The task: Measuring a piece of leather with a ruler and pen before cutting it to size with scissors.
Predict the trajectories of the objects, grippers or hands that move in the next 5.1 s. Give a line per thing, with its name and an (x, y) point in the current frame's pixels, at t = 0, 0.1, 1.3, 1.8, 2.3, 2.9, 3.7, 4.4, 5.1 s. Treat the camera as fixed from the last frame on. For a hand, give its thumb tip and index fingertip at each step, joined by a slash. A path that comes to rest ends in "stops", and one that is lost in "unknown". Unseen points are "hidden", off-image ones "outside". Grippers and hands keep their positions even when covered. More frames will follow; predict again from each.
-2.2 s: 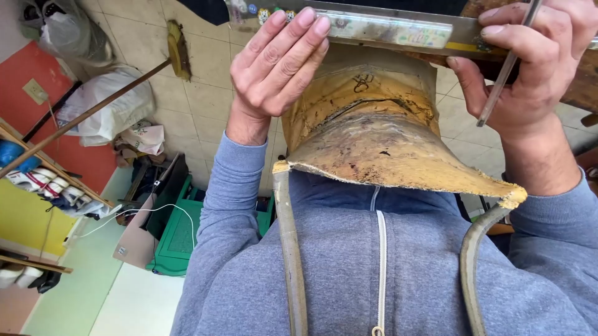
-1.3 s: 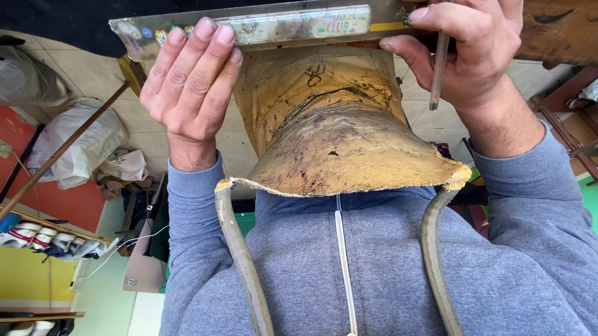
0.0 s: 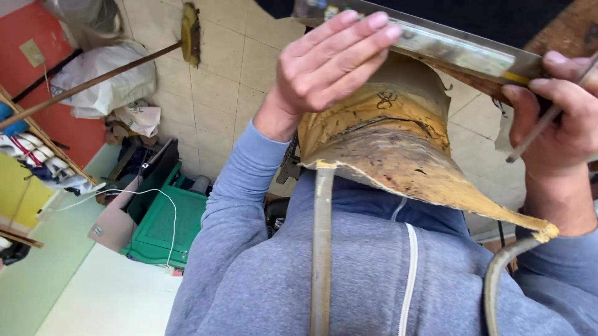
metal ruler with stickers: (430, 43) (425, 41) (434, 40) (435, 40) (437, 38) (437, 44) (373, 12) (368, 11) (368, 15)
clear ballpoint pen: (553, 110) (548, 114) (542, 108) (545, 107) (549, 104) outside outside (416, 26) (439, 33)
left hand: (383, 49)/(394, 49) (376, 56)/(391, 47) (388, 48)/(410, 41) (392, 48)/(414, 38) (396, 48)/(424, 30) (395, 50)/(420, 26) (386, 61)/(408, 34) (380, 67)/(407, 42) (382, 62)/(403, 37)
right hand: (515, 83)/(545, 84) (518, 83)/(541, 84) (510, 83)/(527, 81) (517, 80)/(531, 78) (516, 83)/(530, 81) outside outside/(455, 13) (379, 8)/(383, 2) (400, 12)/(406, 6)

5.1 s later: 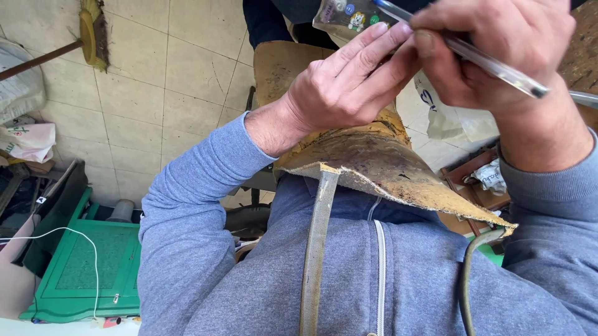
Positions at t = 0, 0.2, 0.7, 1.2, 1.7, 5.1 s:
metal ruler with stickers: (388, 26) (390, 25) (386, 24) (396, 26) (449, 41) (454, 48)
clear ballpoint pen: (460, 48) (466, 47) (444, 37) (473, 52) (481, 50) hidden
left hand: (404, 75)/(422, 50) (407, 75)/(423, 51) (401, 75)/(416, 60) (412, 72)/(430, 51) (417, 60)/(440, 44) (413, 38)/(433, 41)
right hand: (424, 26)/(421, 19) (427, 25)/(423, 22) (407, 15)/(400, 12) (437, 30)/(432, 24) (444, 28)/(437, 25) unknown

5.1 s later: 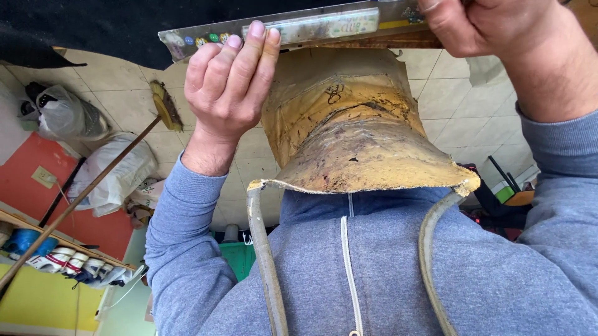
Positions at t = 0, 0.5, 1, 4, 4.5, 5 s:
metal ruler with stickers: (304, 28) (309, 24) (321, 86) hidden hidden hidden
black leather piece: (140, 21) (140, 21) (140, 21) (184, 37) (306, 66) hidden
left hand: (255, 41)/(273, 34) (252, 39)/(275, 29) (289, 88)/(292, 88) (250, 77)/(269, 75) (297, 77)/(302, 67) (300, 64)/(307, 51)

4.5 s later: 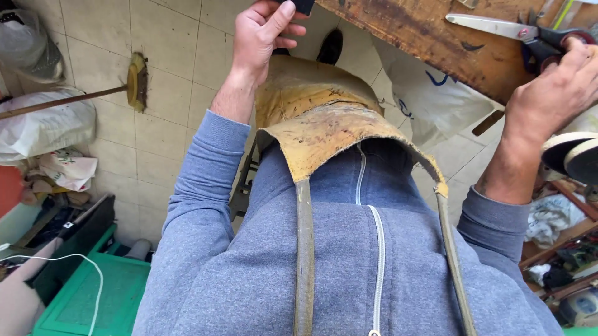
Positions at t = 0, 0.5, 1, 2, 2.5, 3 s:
black-handled scissors: (525, 34) (518, 59) (340, 89) (270, 62) (261, 63) (254, 63)
left hand: (292, 5)/(297, 7) (295, 16)/(303, 7) (275, 39)/(277, 41) (275, 45)/(281, 44) (275, 46)/(283, 45) (280, 46)/(289, 49)
right hand: (553, 68)/(569, 43) (537, 90)/(554, 75) (373, 122)/(383, 118) (329, 92)/(339, 79) (322, 92)/(332, 77) (317, 90)/(327, 76)

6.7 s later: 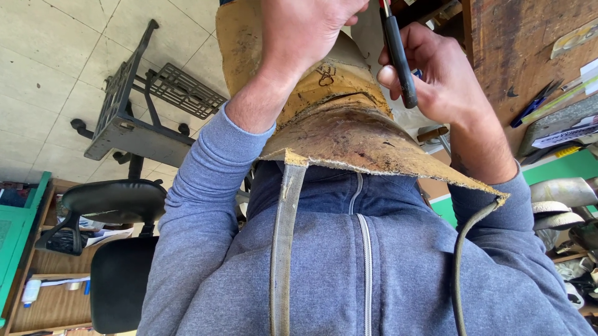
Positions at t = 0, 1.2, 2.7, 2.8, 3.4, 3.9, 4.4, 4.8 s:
black-handled scissors: (388, 15) (392, 15) (394, 15) (392, 14) (391, 14) (389, 8) (392, 13) (390, 2)
left hand: outside outside/(357, 4) outside outside outside outside outside outside
right hand: (376, 75)/(385, 62) (391, 78)/(401, 71) (398, 83)/(404, 75) (396, 83)/(404, 75) (395, 82)/(398, 71) (395, 78)/(397, 64) (395, 83)/(404, 75) (394, 76)/(397, 64)

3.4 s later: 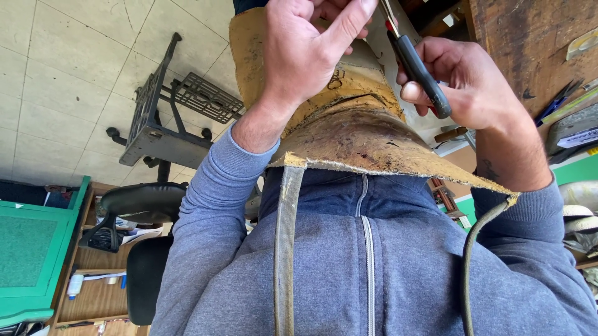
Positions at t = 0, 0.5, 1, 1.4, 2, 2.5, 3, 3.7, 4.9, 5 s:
black-handled scissors: (394, 31) (392, 26) (394, 30) (392, 22) (390, 20) (385, 10) (381, 7) outside outside outside
left hand: outside/(366, 11) (370, 1)/(367, 4) (372, 1)/(369, 2) (369, 4)/(368, 9) (365, 4)/(363, 13) (363, 3)/(359, 11) (357, 2)/(354, 10) (350, 4)/(345, 16) unknown
right hand: (400, 94)/(404, 83) (399, 90)/(403, 76) (400, 96)/(409, 87) (398, 90)/(401, 78) (393, 88)/(405, 81) (390, 81)/(397, 69) (382, 76)/(395, 70) (376, 64)/(387, 48) (377, 68)/(390, 59) (377, 68)/(389, 59)

